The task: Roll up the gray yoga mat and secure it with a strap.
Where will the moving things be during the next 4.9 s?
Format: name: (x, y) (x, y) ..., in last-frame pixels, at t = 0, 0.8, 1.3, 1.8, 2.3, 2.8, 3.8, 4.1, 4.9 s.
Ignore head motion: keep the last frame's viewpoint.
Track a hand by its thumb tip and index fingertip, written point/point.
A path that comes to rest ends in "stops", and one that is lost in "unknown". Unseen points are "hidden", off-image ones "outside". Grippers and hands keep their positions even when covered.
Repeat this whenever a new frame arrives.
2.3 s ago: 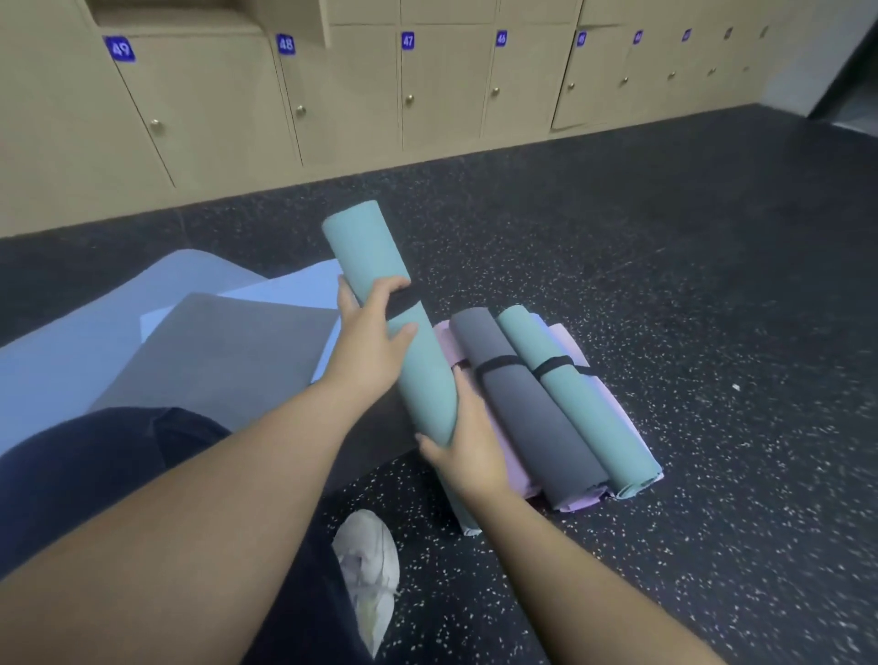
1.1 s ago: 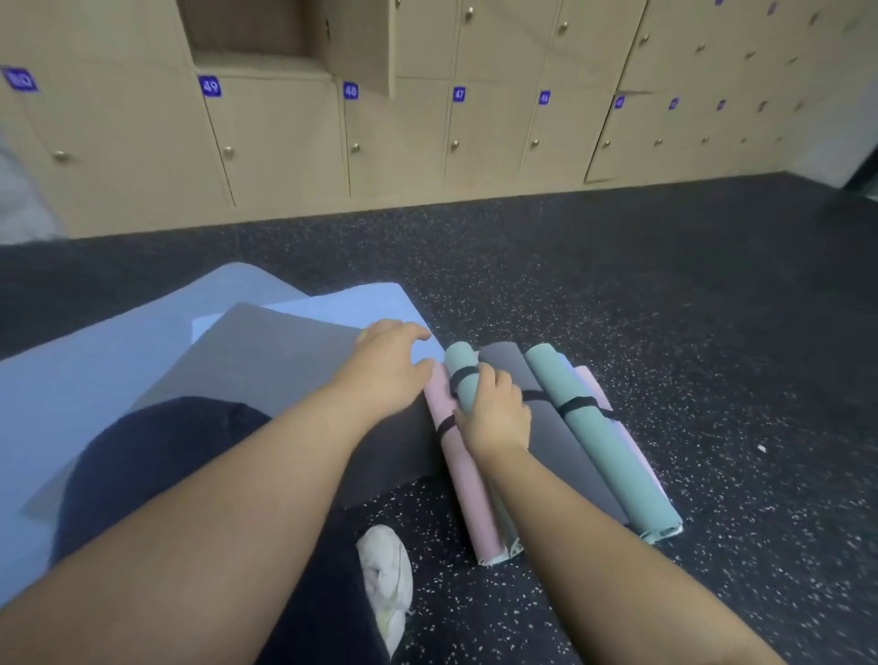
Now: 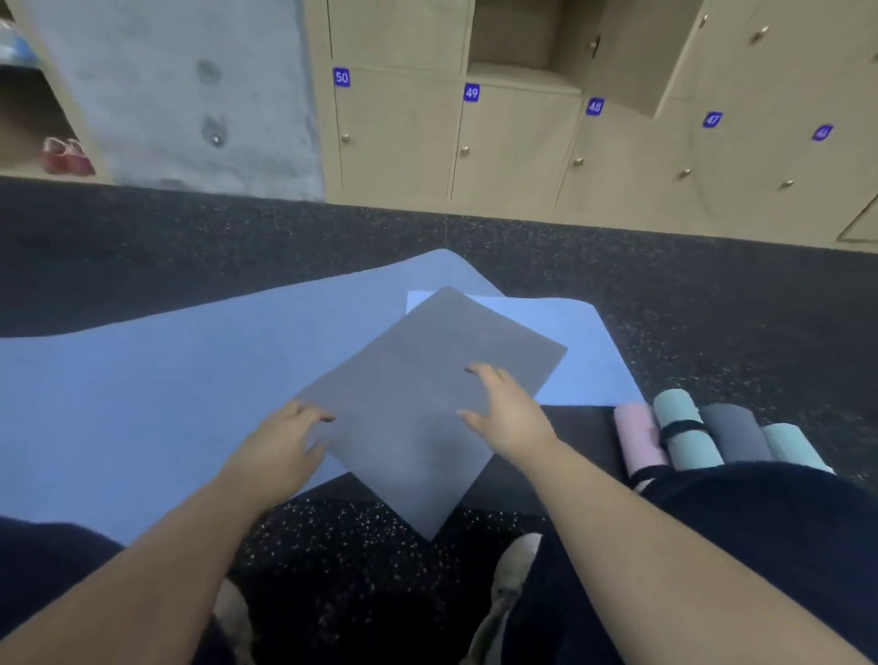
gray yoga mat: (428, 391) (428, 391) (428, 391) (424, 387) (431, 383) (440, 370) (432, 348) (387, 389) (314, 410)
left hand: (325, 437)/(336, 412) (349, 507)/(366, 462) (377, 489)/(403, 453) (384, 478)/(356, 463) (370, 440)/(338, 407) (364, 423)/(381, 369) (328, 416)/(379, 379) (273, 488)/(329, 443) (300, 523)/(316, 487)
right hand: (461, 404)/(469, 362) (438, 503)/(446, 468) (404, 498)/(441, 465) (387, 493)/(399, 466) (386, 492)/(396, 459) (425, 384)/(392, 332) (443, 453)/(454, 414) (394, 507)/(396, 467) (400, 493)/(405, 471)

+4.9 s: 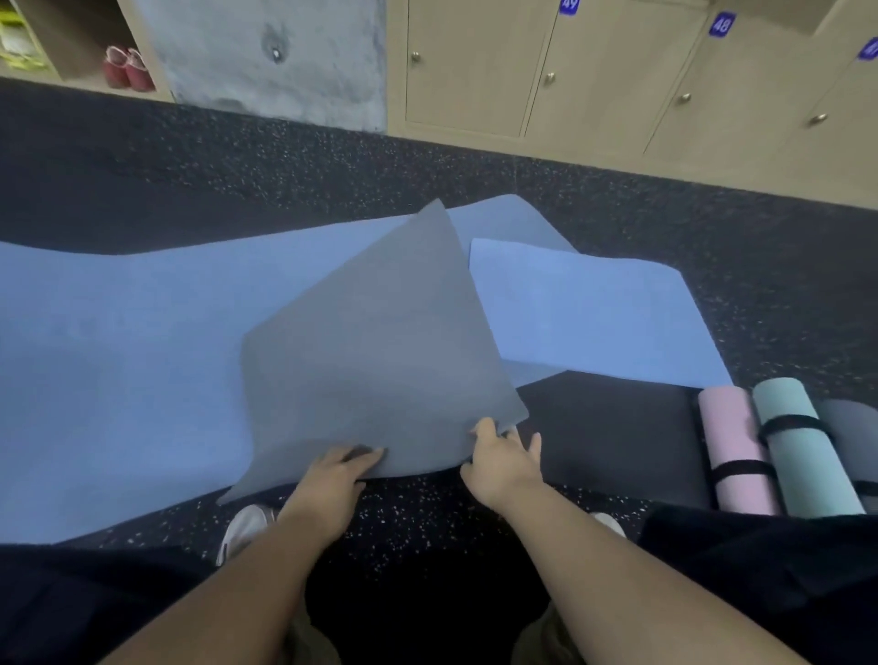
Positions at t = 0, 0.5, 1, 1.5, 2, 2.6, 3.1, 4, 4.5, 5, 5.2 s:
gray yoga mat: (377, 357) (469, 356) (461, 349) (454, 350) (457, 350) (454, 346) (454, 349) (452, 355) stops
left hand: (364, 473)/(381, 438) (414, 440)/(435, 419) (388, 489)/(408, 450) (376, 505)/(412, 452) (399, 483)/(397, 483) (414, 441)/(399, 447) (416, 446)/(408, 445) (415, 455)/(413, 433) (421, 436)/(405, 438) (405, 426)/(387, 437) (412, 428)/(394, 429)
right hand: (473, 457)/(477, 434) (506, 476)/(531, 466) (502, 457)/(507, 436) (507, 473)/(511, 448) (514, 487)/(504, 482) (495, 463)/(486, 460) (484, 462)/(490, 462) (479, 471)/(492, 464) (484, 456)/(498, 466) (486, 447)/(509, 459) (485, 441)/(510, 452)

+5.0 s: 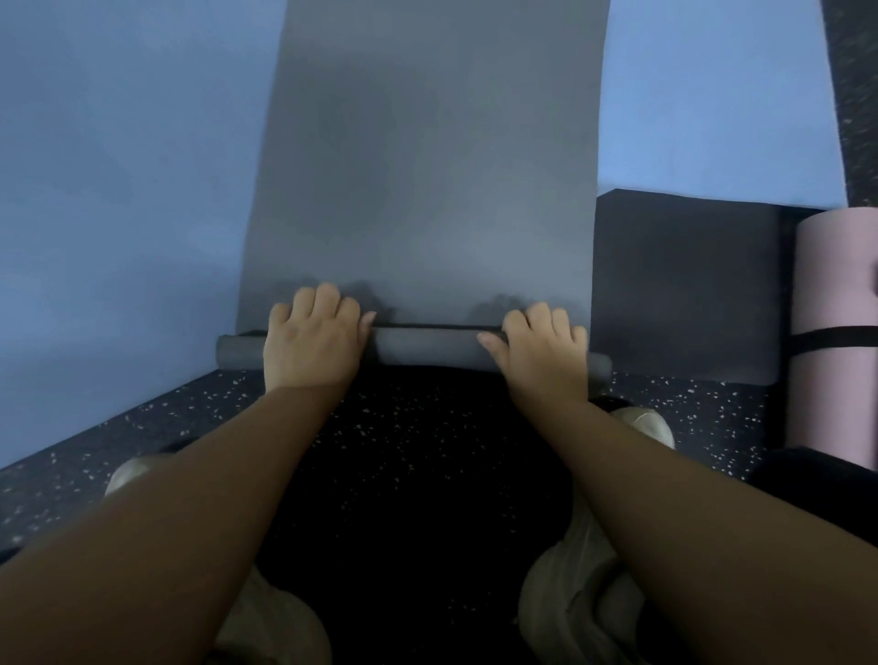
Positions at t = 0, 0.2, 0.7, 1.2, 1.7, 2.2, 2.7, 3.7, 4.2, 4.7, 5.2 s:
gray yoga mat: (428, 178) (428, 177) (429, 176) (429, 162) (431, 151) (433, 141) (435, 133) (437, 127) (441, 119) (433, 225) (424, 278)
left hand: (359, 306)/(334, 323) (370, 310)/(342, 311) (389, 319)/(397, 296) (401, 327)/(397, 296) (409, 306)/(407, 273) (406, 302)/(404, 258) (428, 310)/(404, 209) (406, 262)/(404, 211) (386, 244)/(394, 185) (364, 343)/(401, 298) (409, 438)/(398, 348)
right hand: (487, 329)/(519, 339) (485, 319)/(521, 329) (490, 290)/(520, 302) (498, 294)/(509, 303) (445, 348)/(481, 292) (445, 325)/(477, 245) (440, 295)/(475, 209) (440, 280)/(473, 207) (452, 237)/(482, 188) (457, 376)/(489, 322) (462, 422)/(489, 361)

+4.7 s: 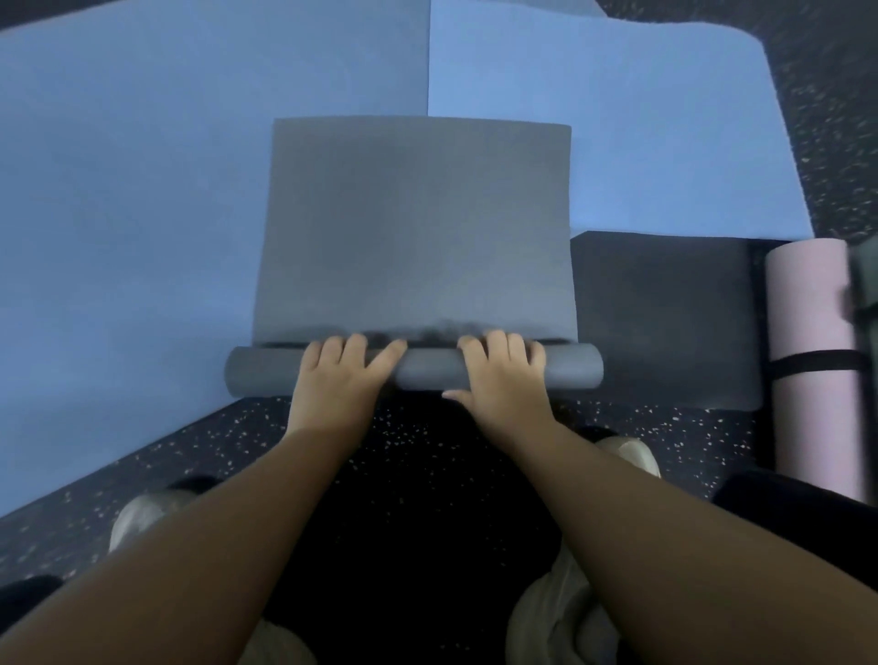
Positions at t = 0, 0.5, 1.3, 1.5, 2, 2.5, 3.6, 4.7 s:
gray yoga mat: (417, 271) (411, 318) (405, 297) (404, 296) (404, 290) (405, 286) (405, 252) (403, 247)
left hand: (356, 380)/(389, 338) (401, 472)/(388, 384) (404, 360)/(387, 316) (400, 366)/(397, 332) (402, 381)/(404, 344) (424, 396)/(410, 326) (431, 277)/(408, 216) (351, 255)/(390, 226)
right hand: (446, 410)/(473, 357) (452, 455)/(475, 395) (440, 418)/(472, 329) (446, 412)/(469, 322) (441, 399)/(461, 311) (459, 369)/(453, 286) (454, 328)/(457, 241) (445, 281)/(449, 220)

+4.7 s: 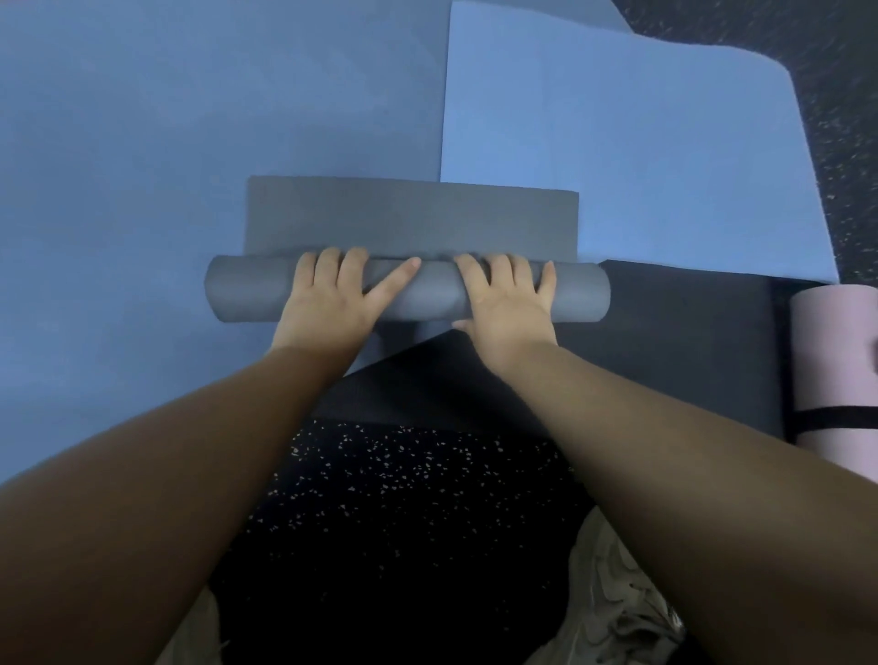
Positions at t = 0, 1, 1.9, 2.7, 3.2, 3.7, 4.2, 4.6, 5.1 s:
gray yoga mat: (412, 271) (409, 434) (398, 388) (396, 390) (387, 387) (373, 383) (325, 418) (302, 444) (294, 484)
left hand: (354, 278)/(399, 247) (407, 518)/(407, 398) (408, 392)/(377, 323) (439, 437)/(431, 324) (484, 428)/(481, 316) (534, 420)/(503, 332) (454, 432)/(429, 331) (425, 460)/(403, 325) (415, 513)/(402, 378)
right hand: (455, 310)/(463, 244) (485, 492)/(482, 405) (445, 435)/(456, 328) (481, 427)/(466, 328) (529, 415)/(560, 317) (549, 410)/(559, 317) (522, 421)/(569, 353) (430, 575)/(421, 491) (427, 657)/(413, 561)

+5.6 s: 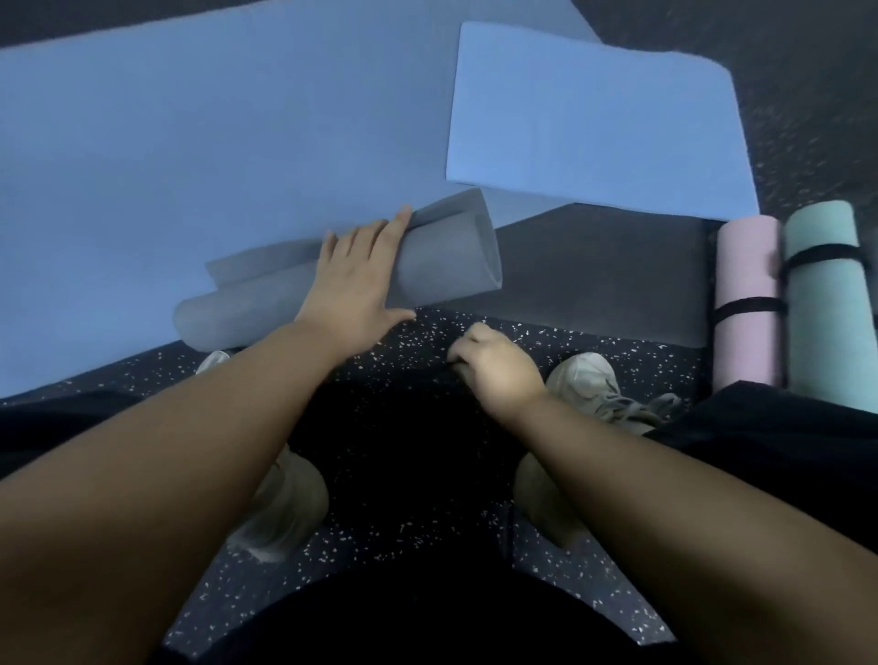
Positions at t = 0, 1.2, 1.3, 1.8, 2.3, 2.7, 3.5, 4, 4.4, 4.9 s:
gray yoga mat: (343, 278) (477, 273) (477, 273) (430, 314) (384, 351) (378, 352) (395, 324) (407, 329) (407, 325) (405, 305)
black elastic strap: (450, 367) (571, 215) (564, 202) (469, 195) (384, 194) (384, 274) (390, 283) (423, 295) (419, 276) (419, 263)
left hand: (413, 313)/(396, 203) (503, 334)/(449, 179) (504, 333)/(447, 177) (477, 337)/(421, 169) (423, 178)/(383, 105) (316, 183)/(378, 126) (320, 234)/(327, 217) (387, 291)/(368, 292) (367, 264)/(355, 279) (360, 242)/(333, 263)
right hand: (458, 356)/(450, 351) (585, 215)/(590, 48) (580, 223)/(590, 36) (482, 261)/outside (423, 268)/outside (403, 267)/outside (410, 276)/(429, 12) (404, 279)/(506, 143) (438, 284)/(512, 207) (462, 256)/(494, 265)

